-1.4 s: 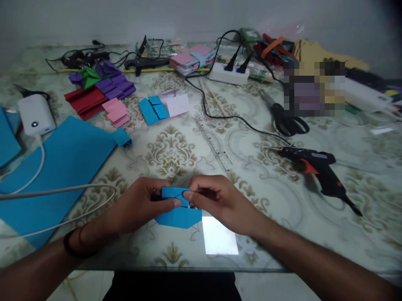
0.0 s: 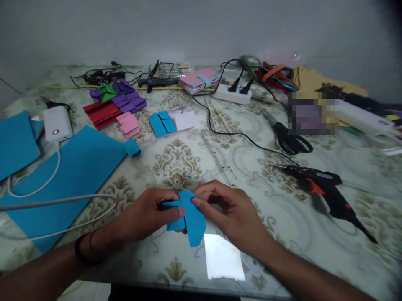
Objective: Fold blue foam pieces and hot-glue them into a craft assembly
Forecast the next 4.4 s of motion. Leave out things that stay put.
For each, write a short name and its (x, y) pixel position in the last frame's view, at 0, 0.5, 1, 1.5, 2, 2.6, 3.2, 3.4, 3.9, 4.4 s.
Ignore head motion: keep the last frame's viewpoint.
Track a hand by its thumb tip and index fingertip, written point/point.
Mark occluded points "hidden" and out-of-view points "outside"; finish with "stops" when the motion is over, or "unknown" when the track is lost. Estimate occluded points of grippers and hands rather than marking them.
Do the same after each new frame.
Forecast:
folded blue craft piece: (187, 217) (185, 222) (184, 223) (186, 221) (186, 224) (179, 202) (179, 209) (180, 211) (180, 209) (178, 217)
left hand: (186, 210)/(182, 223) (184, 210)/(180, 221) (182, 210)/(183, 223) (188, 209)/(176, 226) (186, 208)/(166, 226) (180, 193)/(176, 208) (185, 205)/(181, 217) (186, 206)/(184, 219) (188, 204)/(186, 214) (190, 209)/(185, 225)
right hand: (191, 199)/(194, 202) (195, 205)/(189, 211) (193, 211)/(189, 214) (189, 208)/(191, 199) (186, 208)/(193, 218) (194, 219)/(183, 212) (188, 211)/(191, 198) (188, 212)/(189, 198) (188, 210)/(197, 216) (185, 215)/(197, 222)

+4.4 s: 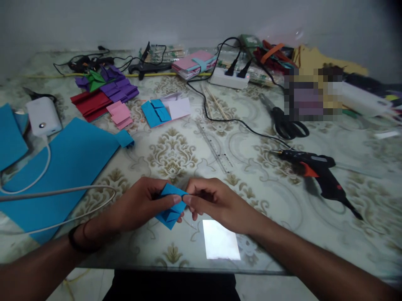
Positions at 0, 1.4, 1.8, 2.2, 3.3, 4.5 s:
folded blue craft piece: (172, 206) (176, 196) (176, 197) (173, 195) (181, 204) (166, 195)
left hand: (184, 198)/(180, 213) (184, 196)/(186, 205) (184, 201)/(182, 208) (179, 190)/(178, 205) (179, 191)/(175, 198) (174, 186)/(173, 179)
right hand: (179, 203)/(191, 210) (173, 206)/(191, 212) (178, 198)/(193, 208) (180, 196)/(187, 208) (187, 188)/(186, 198) unknown

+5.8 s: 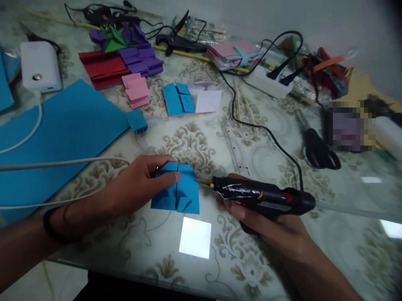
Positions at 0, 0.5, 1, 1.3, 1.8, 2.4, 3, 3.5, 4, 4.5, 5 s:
folded blue craft piece: (177, 189) (179, 198) (176, 190) (174, 189) (174, 187) (173, 188) (176, 193) (177, 191) (176, 189) stops
black and orange hot glue gun: (264, 199) (256, 205) (273, 193) (290, 181) (293, 163) (287, 157) (263, 194) (260, 194) (260, 192) (258, 196) (261, 193)
left hand: (183, 176)/(173, 186) (185, 183)/(181, 188) (184, 177)/(179, 181) (185, 176)/(179, 179) (185, 175)/(177, 177) (184, 175)/(178, 178) (183, 177)/(173, 186) (182, 178)/(178, 182) (178, 180)/(179, 179) (179, 177)/(179, 178) (177, 181)/(177, 180)
right hand: (227, 205)/(224, 201) (212, 203)/(217, 208) (228, 191)/(231, 201) (243, 176)/(251, 191) (256, 163)/(247, 161) (240, 179)/(239, 155) (223, 195)/(224, 204) (220, 193)/(219, 196) (219, 191)/(221, 201) (217, 194)/(217, 200) (218, 191)/(227, 206)

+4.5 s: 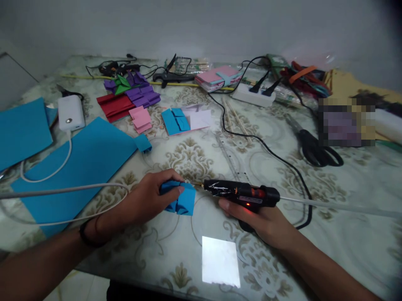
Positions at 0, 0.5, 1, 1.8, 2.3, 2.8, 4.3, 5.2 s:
folded blue craft piece: (180, 198) (179, 199) (180, 202) (180, 205) stops
black and orange hot glue gun: (244, 196) (242, 193) (230, 197) (225, 204) (224, 204) (229, 201) (226, 209) (224, 209)
left hand: (182, 187)/(183, 188) (181, 191)/(181, 190) (182, 187)/(185, 186) (183, 191)/(185, 197) (181, 192)/(185, 197) (185, 193)/(188, 192) (178, 198)/(183, 203) (178, 198)/(181, 206)
right hand: (218, 200)/(220, 207) (217, 197)/(230, 212) (211, 204)/(223, 220) (205, 210)/(208, 212) (202, 210)/(214, 216) (206, 208)/(209, 212) (201, 217)/(208, 215) (198, 219)/(215, 220)

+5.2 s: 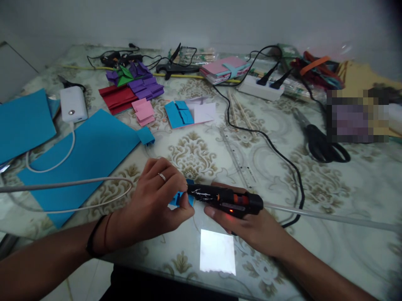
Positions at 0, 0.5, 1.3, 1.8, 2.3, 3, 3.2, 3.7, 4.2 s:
black and orange hot glue gun: (227, 201) (229, 190) (229, 189) (229, 192) (230, 193) (233, 192) (232, 192) (231, 190) (228, 190)
left hand: (180, 190)/(184, 197) (185, 186)/(191, 187) (194, 189)/(194, 190) (191, 190)/(192, 193) (191, 189)/(190, 193) (193, 192)/(200, 185) (192, 191)/(196, 183) (191, 187)/(196, 184) (188, 184)/(193, 186)
right hand: (200, 210)/(217, 212) (209, 200)/(227, 218) (221, 190)/(215, 210) (217, 197)/(215, 214) (217, 198)/(214, 215) (218, 197)/(220, 213) (218, 196)/(220, 213) (217, 193)/(219, 210) (212, 196)/(210, 206)

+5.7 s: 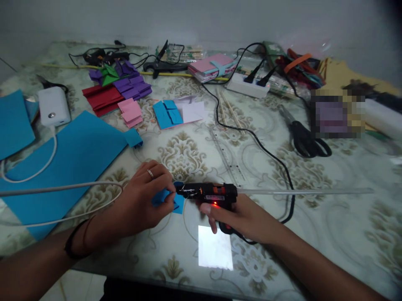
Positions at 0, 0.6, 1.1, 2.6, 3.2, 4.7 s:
black and orange hot glue gun: (210, 194) (209, 198) (207, 198) (215, 198) (240, 201) (219, 221)
left hand: (168, 190)/(172, 195) (170, 187)/(172, 192) (170, 189)/(174, 192) (178, 191)/(173, 194) (170, 189)/(162, 189) (182, 206)/(185, 240)
right hand: (195, 208)/(200, 211) (193, 211)/(196, 205) (194, 210)/(196, 205) (196, 211)/(198, 213) (212, 207)/(208, 199) (196, 208)/(191, 214)

